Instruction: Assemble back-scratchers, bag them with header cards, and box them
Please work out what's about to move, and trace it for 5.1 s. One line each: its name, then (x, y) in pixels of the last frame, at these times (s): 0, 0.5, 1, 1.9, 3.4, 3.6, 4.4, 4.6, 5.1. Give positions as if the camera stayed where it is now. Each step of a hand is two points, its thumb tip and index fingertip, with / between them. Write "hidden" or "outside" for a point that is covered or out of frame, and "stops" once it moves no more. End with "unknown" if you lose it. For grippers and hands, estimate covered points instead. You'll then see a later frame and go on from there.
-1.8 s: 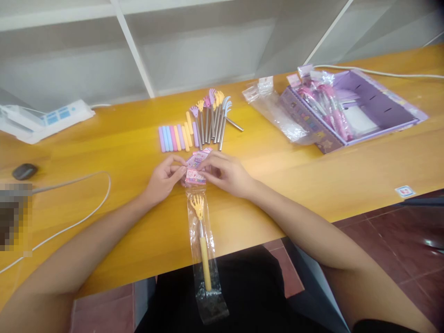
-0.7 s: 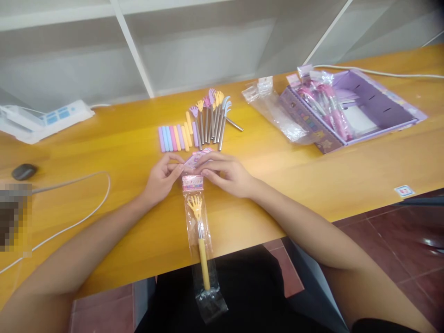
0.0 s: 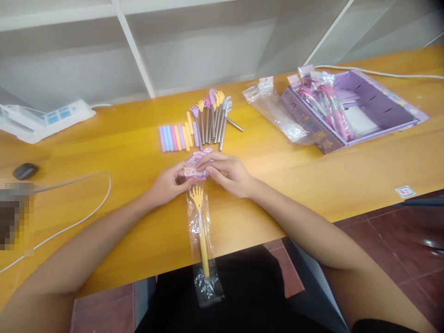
bagged yellow back-scratcher: (202, 233) (201, 233) (202, 232) (203, 232) hidden (332, 109) stops
left hand: (198, 181)/(198, 171) (197, 182)/(197, 173) (194, 176)/(195, 173) (193, 174)/(196, 172) (178, 164)/(192, 170) (180, 165)/(190, 168) (159, 153)/(168, 145) (160, 153)/(166, 144) (160, 151)/(161, 148)
right hand: (207, 169)/(198, 175) (205, 176)/(200, 186) (205, 176)/(201, 185) (208, 165)/(215, 180) unknown

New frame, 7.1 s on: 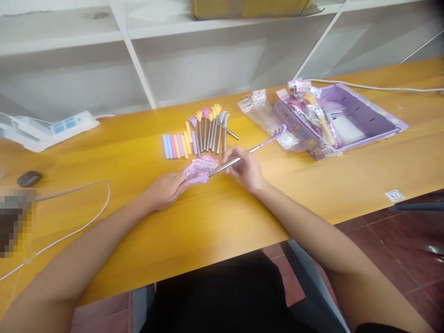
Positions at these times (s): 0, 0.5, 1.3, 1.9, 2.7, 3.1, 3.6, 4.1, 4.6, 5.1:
telescopic rod with purple claw: (248, 152) (248, 153) (245, 153) (243, 153) (243, 155) (242, 155) (238, 149) (235, 153) stops
right hand: (236, 146)/(224, 162) (234, 148)/(221, 164) (230, 150)/(218, 166) (227, 151)/(219, 168) (226, 154)/(215, 170) (225, 154)/(214, 169) (282, 121)/(252, 133) (274, 125)/(250, 137) (273, 129)/(246, 143) (271, 131)/(243, 146)

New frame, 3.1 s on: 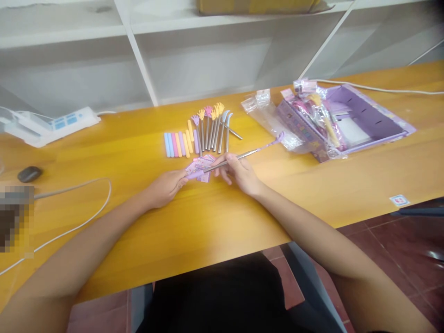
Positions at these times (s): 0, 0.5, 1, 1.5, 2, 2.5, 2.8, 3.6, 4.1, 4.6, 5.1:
telescopic rod with purple claw: (245, 155) (240, 149) (237, 153) (236, 155) (236, 155) (235, 156) (236, 155) (237, 167) (235, 168) (234, 168) (231, 169)
left hand: (189, 178)/(188, 184) (187, 177)/(181, 186) (189, 179)/(182, 188) (189, 179)/(185, 187) (189, 179)/(180, 188) (189, 179)/(180, 188) (189, 179)/(182, 188) (191, 184)/(184, 192) (192, 184)/(189, 190) (191, 184)/(192, 189) (190, 184)/(193, 189)
right hand: (227, 153)/(216, 169) (288, 121)/(256, 133) (278, 125)/(253, 137) (278, 129)/(249, 143) (276, 131)/(246, 146) (274, 132)/(245, 146) (274, 133)/(244, 146) (280, 135)/(246, 154) (276, 140)/(249, 158) (271, 141)/(247, 160) (269, 143)/(243, 161)

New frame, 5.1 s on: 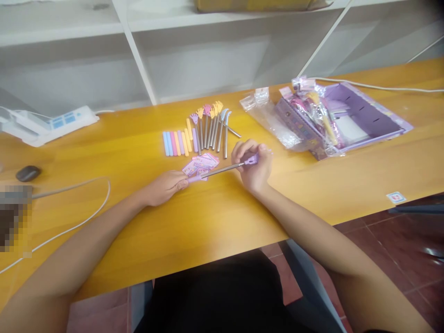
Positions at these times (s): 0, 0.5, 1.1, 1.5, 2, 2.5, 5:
telescopic rod with purple claw: (230, 167) (228, 169) (224, 170) (221, 171) (218, 172) (217, 169) hidden
left hand: (189, 182)/(192, 188) (190, 182)/(189, 189) (190, 181)/(184, 190) (190, 181)/(181, 189) (190, 181)/(180, 189) (190, 181)/(182, 190) (195, 186)/(189, 194)
right hand: (266, 141)/(241, 160) (264, 142)/(237, 162) (257, 147)/(229, 167) (251, 150)/(224, 169) (246, 151)/(221, 170) (243, 147)/(220, 169) unknown

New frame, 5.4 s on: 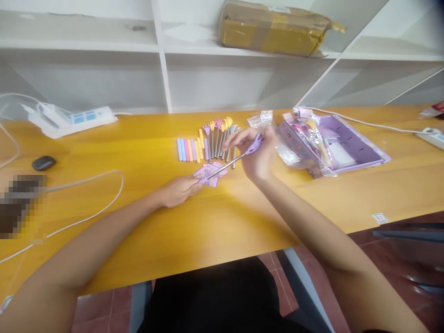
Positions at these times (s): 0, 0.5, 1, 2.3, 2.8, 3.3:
purple handle grip: (196, 185) (198, 187) (199, 186) (204, 194) (202, 196) (201, 191)
telescopic rod with purple claw: (234, 160) (226, 174) (228, 173) hidden hidden hidden
left hand: (204, 184)/(200, 191) (206, 188)/(204, 193) (207, 188)/(209, 190) (208, 196)/(210, 198) (208, 197)/(214, 196) (207, 191)/(206, 195)
right hand: (268, 116)/(237, 148) (254, 149)/(228, 170) (255, 149)/(229, 172) unknown

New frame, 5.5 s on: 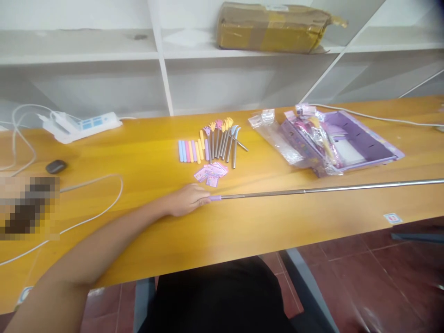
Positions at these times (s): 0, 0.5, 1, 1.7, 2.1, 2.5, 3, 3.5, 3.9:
purple handle grip: (207, 200) (205, 198) (202, 194) (203, 193) (203, 194) (199, 181) stops
telescopic rod with purple claw: hidden hidden hidden (229, 175) (229, 175) (222, 155) (221, 155) (220, 153) (222, 157)
clear plastic bag: hidden hidden hidden hidden hidden (283, 138) (276, 135) (225, 147) (195, 158)
left hand: (211, 200)/(201, 207) (211, 200)/(205, 207) (209, 195)/(201, 202) (209, 194)/(197, 205) (209, 194)/(195, 205) (202, 182)/(192, 198) (202, 181)/(197, 192) (206, 189)/(209, 182) (209, 192)/(205, 195)

